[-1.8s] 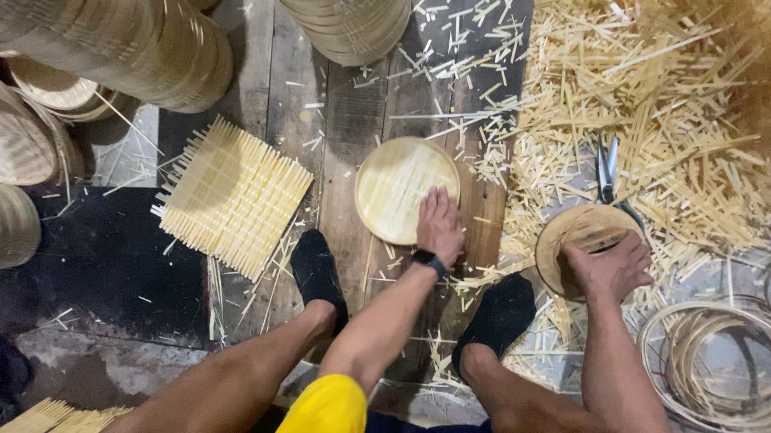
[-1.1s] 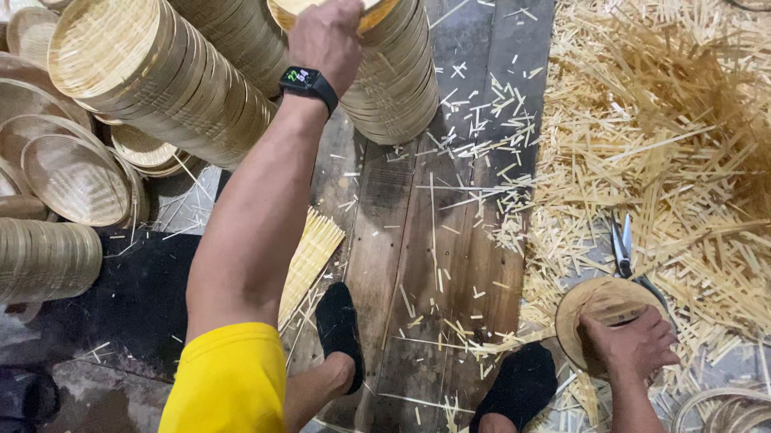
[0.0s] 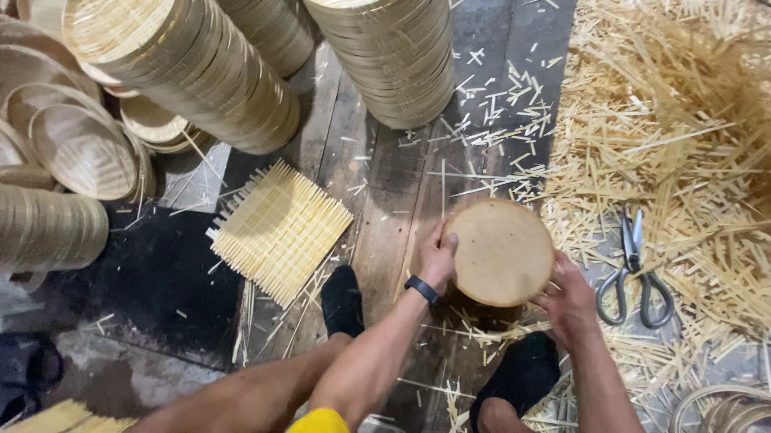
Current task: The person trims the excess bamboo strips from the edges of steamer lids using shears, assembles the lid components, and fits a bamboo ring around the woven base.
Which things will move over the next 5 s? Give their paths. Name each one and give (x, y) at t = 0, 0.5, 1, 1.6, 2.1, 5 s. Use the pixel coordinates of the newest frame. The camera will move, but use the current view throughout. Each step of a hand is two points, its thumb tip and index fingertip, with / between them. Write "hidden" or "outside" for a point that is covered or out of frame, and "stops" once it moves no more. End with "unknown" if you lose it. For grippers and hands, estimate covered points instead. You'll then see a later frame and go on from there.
round wooden mold with handle: (498, 253) (477, 254) (477, 254) (477, 254) (477, 254) hidden
woven bamboo mat: (282, 231) (286, 222) (270, 213) (292, 234) (287, 214) (480, 269)
tall stack of bamboo lids: (388, 58) (388, 58) (388, 58) (388, 58) (388, 58) (319, 6)
left hand: (461, 234)/(453, 218) (327, 256)/(308, 234) (267, 212)/(269, 206) (269, 271)/(265, 274) (235, 213)/(222, 207) (403, 109)/(417, 68)
right hand: (560, 268)/(552, 249) (528, 298)/(521, 296) (526, 308)/(518, 309) (524, 316)/(516, 315) (532, 303)/(524, 305) (594, 345)/(591, 348)

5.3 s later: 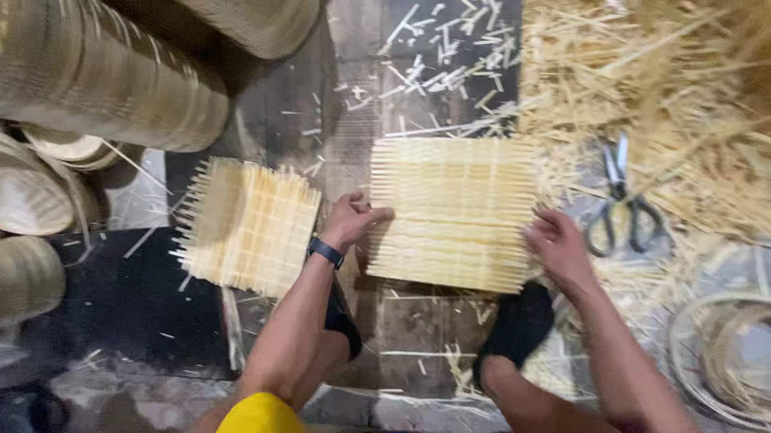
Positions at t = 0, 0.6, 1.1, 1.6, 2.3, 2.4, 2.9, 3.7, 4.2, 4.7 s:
thin bamboo ring: hidden hidden hidden outside outside outside outside (483, 398) (472, 409) (432, 292)
left hand: (389, 212)/(360, 196) (391, 226)/(381, 219) (379, 227)/(357, 214) (338, 213)/(323, 201) (369, 218)/(361, 206) (374, 223)/(367, 209) (430, 244)/(419, 223) (407, 310)/(424, 305) (390, 245)/(405, 305) (339, 211)/(351, 229)
right hand: (526, 235)/(538, 215) (505, 233)/(509, 226) (680, 321)/(729, 326) (713, 377)/(716, 382) (744, 327)/(767, 319) (722, 320)/(736, 322) (755, 326)/(757, 320) (440, 322)/(451, 309) (405, 308)/(408, 306) (531, 238)/(498, 249)

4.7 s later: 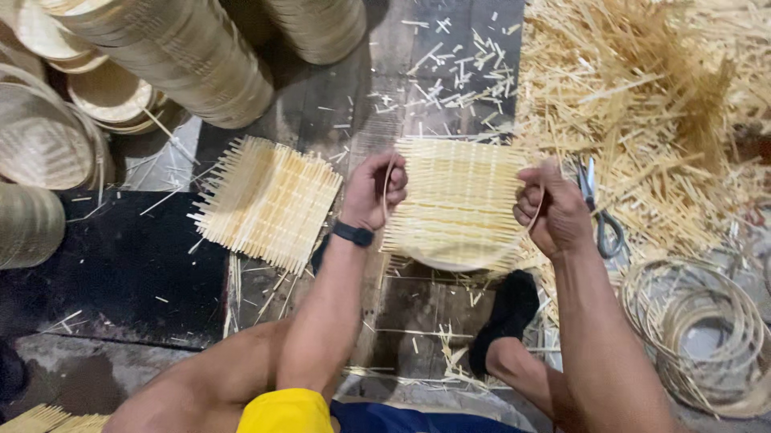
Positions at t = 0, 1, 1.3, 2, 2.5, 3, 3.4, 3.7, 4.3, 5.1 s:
woven bamboo mat: (460, 202) (460, 202) (460, 202) (460, 202) (454, 194) (458, 197) (443, 216) (449, 204) (466, 210) (471, 219)
thin bamboo ring: (464, 216) (449, 206) (451, 204) (450, 206) (452, 198) (454, 196) (444, 213) (452, 201) hidden hidden
metal shears: (596, 210) (596, 210) (596, 210) (596, 210) (596, 210) (596, 210) (596, 210) (596, 210) (602, 213) (526, 230)
left hand: (393, 148)/(401, 163) (402, 198)/(398, 190) (403, 199)/(398, 193) (403, 200)/(399, 195) (435, 158)/(431, 145) (451, 150)/(450, 148) (447, 158)/(436, 167) (464, 178)/(449, 158) (452, 249)/(444, 216) (493, 227)/(456, 182)
right hand: (546, 164)/(518, 181) (499, 203)/(503, 191) (502, 199)/(506, 196) (499, 201)/(505, 198) (426, 239)/(445, 190) (428, 230)/(441, 201) (467, 160)/(466, 181) (546, 164)/(556, 182) (595, 246)/(622, 237) (538, 237)/(551, 224)

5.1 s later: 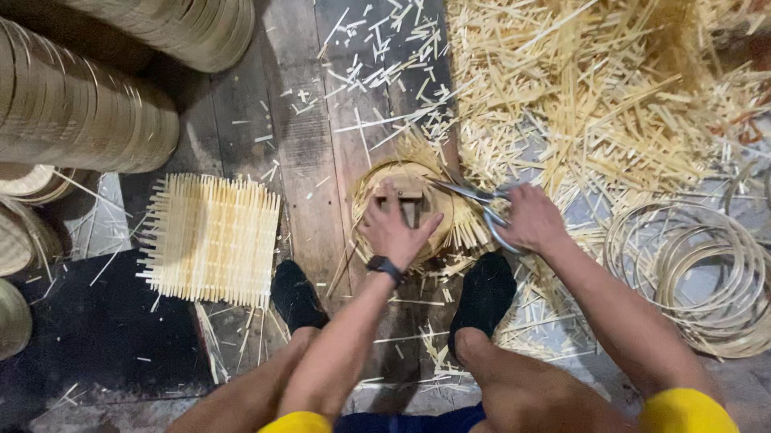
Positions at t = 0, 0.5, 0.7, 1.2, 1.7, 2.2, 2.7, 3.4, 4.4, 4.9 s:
round wooden mold with handle: (405, 210) (417, 210) (419, 215) (415, 220) (419, 216) (418, 212) (420, 216) (403, 210) (417, 222) (411, 231)
woven bamboo mat: (412, 210) (419, 213) (419, 218) (415, 222) (416, 220) (413, 215) (417, 218) (403, 210) (417, 222) (411, 231)
metal shears: (482, 202) (476, 187) (477, 182) (465, 185) (478, 185) (473, 187) (465, 183) (472, 183) (474, 188) (461, 193)
left hand: (434, 217)/(381, 177) (423, 230)/(410, 177) (421, 237)/(419, 183) (443, 227)/(412, 180) (438, 247)/(441, 197) (440, 215)/(381, 188) (440, 244)/(431, 194) (432, 217)/(407, 177) (428, 251)/(438, 239) (421, 261)/(411, 254)
right hand: (486, 216)/(502, 194) (499, 194)/(515, 192) (489, 197)/(514, 185) (487, 201)/(511, 191) (492, 198)/(509, 189) (490, 200)/(511, 179) (504, 191)/(512, 182) (490, 201)/(514, 187) (503, 195)/(513, 200) (480, 194)/(502, 196)

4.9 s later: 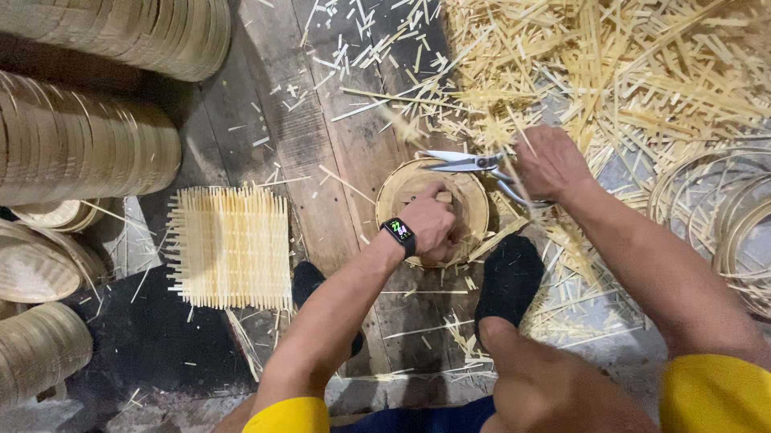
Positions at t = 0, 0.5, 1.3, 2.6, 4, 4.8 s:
round wooden mold with handle: (434, 212) (436, 222) (447, 225) (441, 181) (552, 181) (501, 198)
woven bamboo mat: (434, 212) (437, 223) (445, 227) (446, 179) (406, 196) (250, 123)
thin bamboo ring: hidden hidden (445, 227) (446, 179) (406, 196) (250, 123)
metal shears: (484, 165) (476, 165) (598, 117) stops
left hand: (447, 243)/(435, 235) (452, 248)/(440, 250) (441, 171)/(431, 166) (434, 234)/(438, 232) (346, 167)/(346, 165) (277, 180)/(274, 161)
right hand: (509, 162)/(535, 162) (502, 167)/(522, 152) (487, 198)/(490, 204) (479, 213)/(482, 218) (576, 204)/(607, 161) (546, 213)/(574, 190)

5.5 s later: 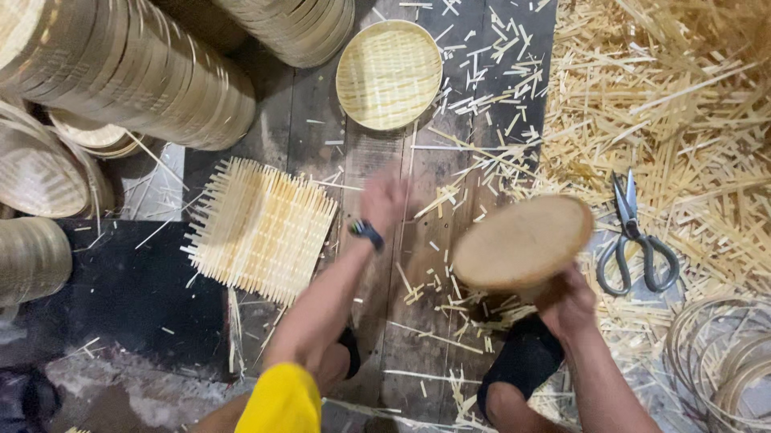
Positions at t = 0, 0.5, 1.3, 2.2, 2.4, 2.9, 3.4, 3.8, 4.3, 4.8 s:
round wooden mold with handle: (523, 243) (469, 256) (470, 303) hidden hidden hidden hidden hidden hidden hidden
woven bamboo mat: (261, 229) (261, 229) (426, 213) (485, 241) (483, 233) stops
thin bamboo ring: hidden hidden hidden hidden hidden outside (607, 266) (493, 256) (473, 236) (474, 234)
left hand: (404, 181)/(399, 167) (386, 233)/(380, 225) (407, 282)/(418, 264) (424, 243)/(405, 224) (399, 232)/(383, 214) (450, 242)/(440, 220) (456, 207)/(479, 213) (406, 200)/(409, 220) (417, 222)/(412, 212) (418, 218)/(411, 215)
right hand: (564, 266)/(542, 240) (522, 268)/(512, 267) (576, 271)/(548, 263) (612, 286)/(629, 277) (728, 374)/outside outside outside/(770, 334) (601, 242)/(583, 265) (536, 239)/(543, 231) (535, 241)/(542, 235)

